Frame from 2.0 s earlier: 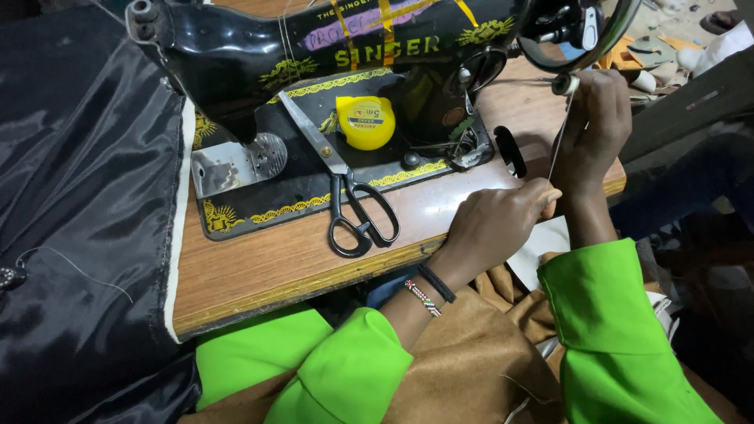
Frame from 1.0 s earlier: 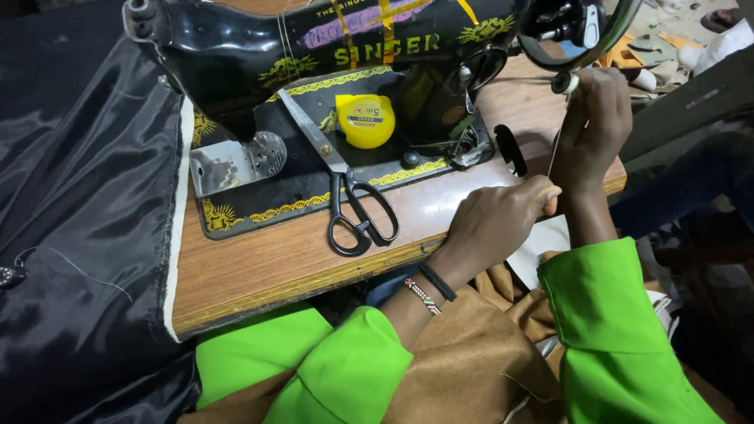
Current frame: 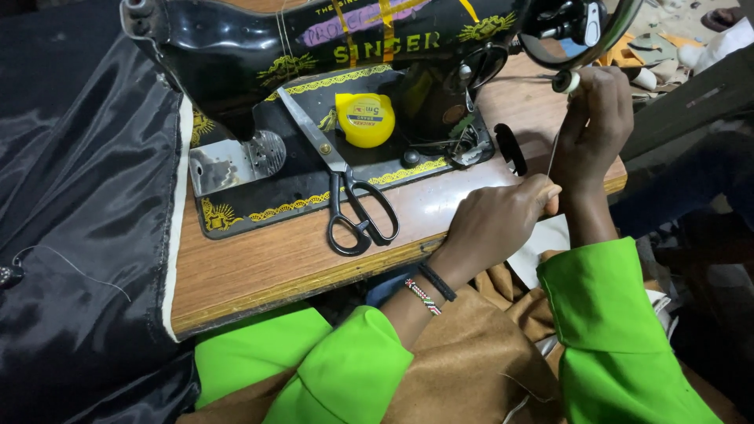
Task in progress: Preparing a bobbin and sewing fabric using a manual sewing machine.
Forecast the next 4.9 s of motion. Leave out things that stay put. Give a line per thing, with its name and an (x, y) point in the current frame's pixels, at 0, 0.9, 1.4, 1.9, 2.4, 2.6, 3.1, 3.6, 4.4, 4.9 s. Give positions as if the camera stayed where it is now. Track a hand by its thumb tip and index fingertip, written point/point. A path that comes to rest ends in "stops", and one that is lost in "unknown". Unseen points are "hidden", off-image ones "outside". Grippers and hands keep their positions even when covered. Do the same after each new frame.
black-handled tailor scissors: (337, 165) (337, 165) (337, 165) (337, 165) (337, 165) (337, 165) (346, 172) (453, 368) (488, 356) (512, 348)
metal bobbin with white thread: (565, 81) (567, 82) (563, 95) (437, 267) (374, 305) (360, 320) (320, 368) (299, 312) (282, 305) hidden
white sewing thread: (556, 144) (557, 145) (515, 193) (465, 251) (404, 321) (393, 326) (343, 370) (332, 323) hidden hidden
left hand: (545, 196)/(545, 205) (548, 196)/(541, 209) (555, 203)/(544, 187) (448, 284)/(441, 266) (363, 309)/(389, 279) (355, 325)/(373, 304) (322, 368)/(314, 368) (302, 317)/(291, 304) (286, 312)/(271, 302) (491, 154)/(500, 138)
right hand: (585, 80)/(569, 88) (586, 82)/(570, 89) (582, 105)/(566, 109) (461, 245)/(448, 240) (480, 185)/(474, 168) (423, 236)/(412, 229) (349, 198)/(360, 188) (539, 397)/outside unknown

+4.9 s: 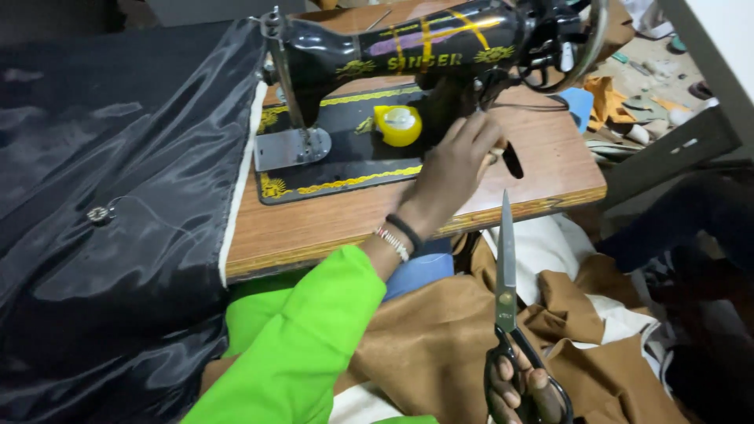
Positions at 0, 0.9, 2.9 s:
black-handled tailor scissors: (505, 318) (424, 239) (401, 173)
left hand: (494, 156)/(500, 141) (122, 240)/(112, 215) (317, 299)/(327, 283)
right hand: (528, 364)/(496, 367) (438, 267)/(434, 251) (207, 390)/(197, 359)

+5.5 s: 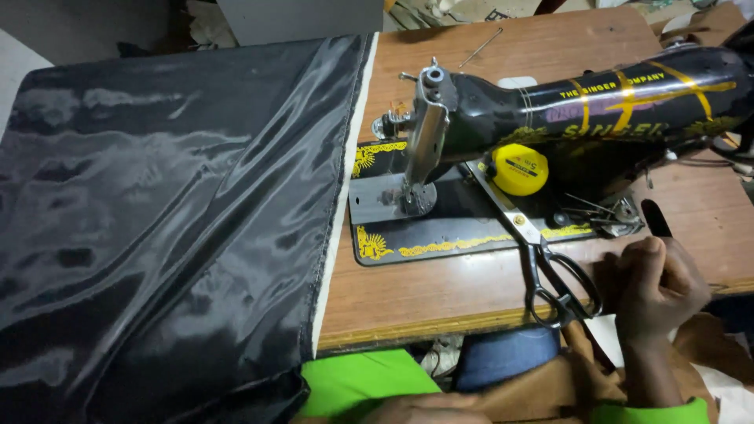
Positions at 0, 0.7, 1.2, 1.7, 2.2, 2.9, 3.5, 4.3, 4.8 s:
black-handled tailor scissors: (529, 233) (529, 233) (529, 233) (529, 233) (529, 233) (529, 233) (523, 371) (520, 304) (487, 210)
white sewing thread: hidden (326, 158) (371, 195) (397, 216) (414, 229) (427, 254) (387, 223) (418, 224) hidden
left hand: outside (310, 145)/(312, 138) (388, 195)/(387, 198) (384, 170)/(402, 172) (436, 337)/(448, 349) (493, 361)/(499, 359) (418, 285)/(416, 288) (413, 219)/(411, 218) (396, 189)/(393, 189)
right hand: (659, 234)/(623, 266) (656, 236)/(622, 265) (656, 234)/(620, 260) (654, 233)/(619, 258) (472, 282)/(440, 253) (588, 358)/(560, 346) (509, 347)/(504, 340) (537, 374)/(526, 344) (488, 268)/(497, 236)

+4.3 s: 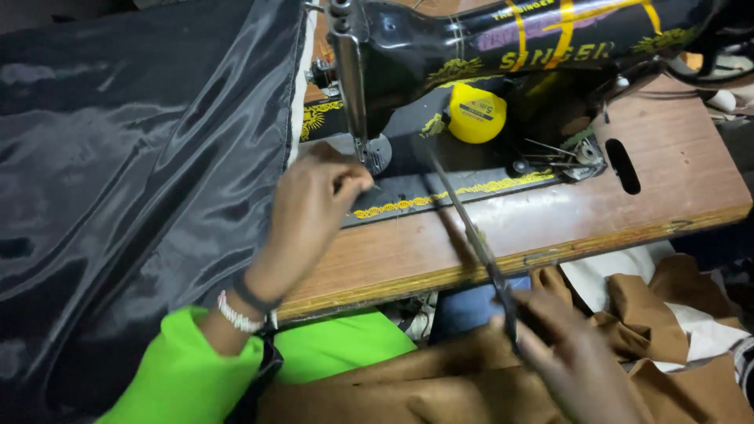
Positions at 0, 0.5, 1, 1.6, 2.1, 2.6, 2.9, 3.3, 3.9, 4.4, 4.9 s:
black-handled tailor scissors: (489, 261) (449, 165) stops
white sewing thread: (376, 186) hidden hidden (354, 137) (357, 141) (362, 141) hidden hidden hidden hidden hidden
left hand: (369, 181)/(369, 180) (351, 150)/(347, 150) (353, 150)/(346, 148) (349, 149)/(343, 149) (353, 151)/(343, 149) (356, 152)/(346, 149) (357, 154)/(351, 149) (359, 152)/(351, 150) (362, 150)/(350, 147) (364, 148)/(352, 145) (275, 196)/(279, 174)
right hand: (504, 329)/(495, 300) (449, 226)/(457, 192) (447, 210)/(455, 194) (441, 209)/(451, 193) (445, 209)/(454, 194) (445, 209)/(453, 191) (451, 209)/(457, 192) (458, 209)/(459, 192) (383, 164)/(383, 157) (382, 148)/(395, 145) (453, 229)/(457, 241)

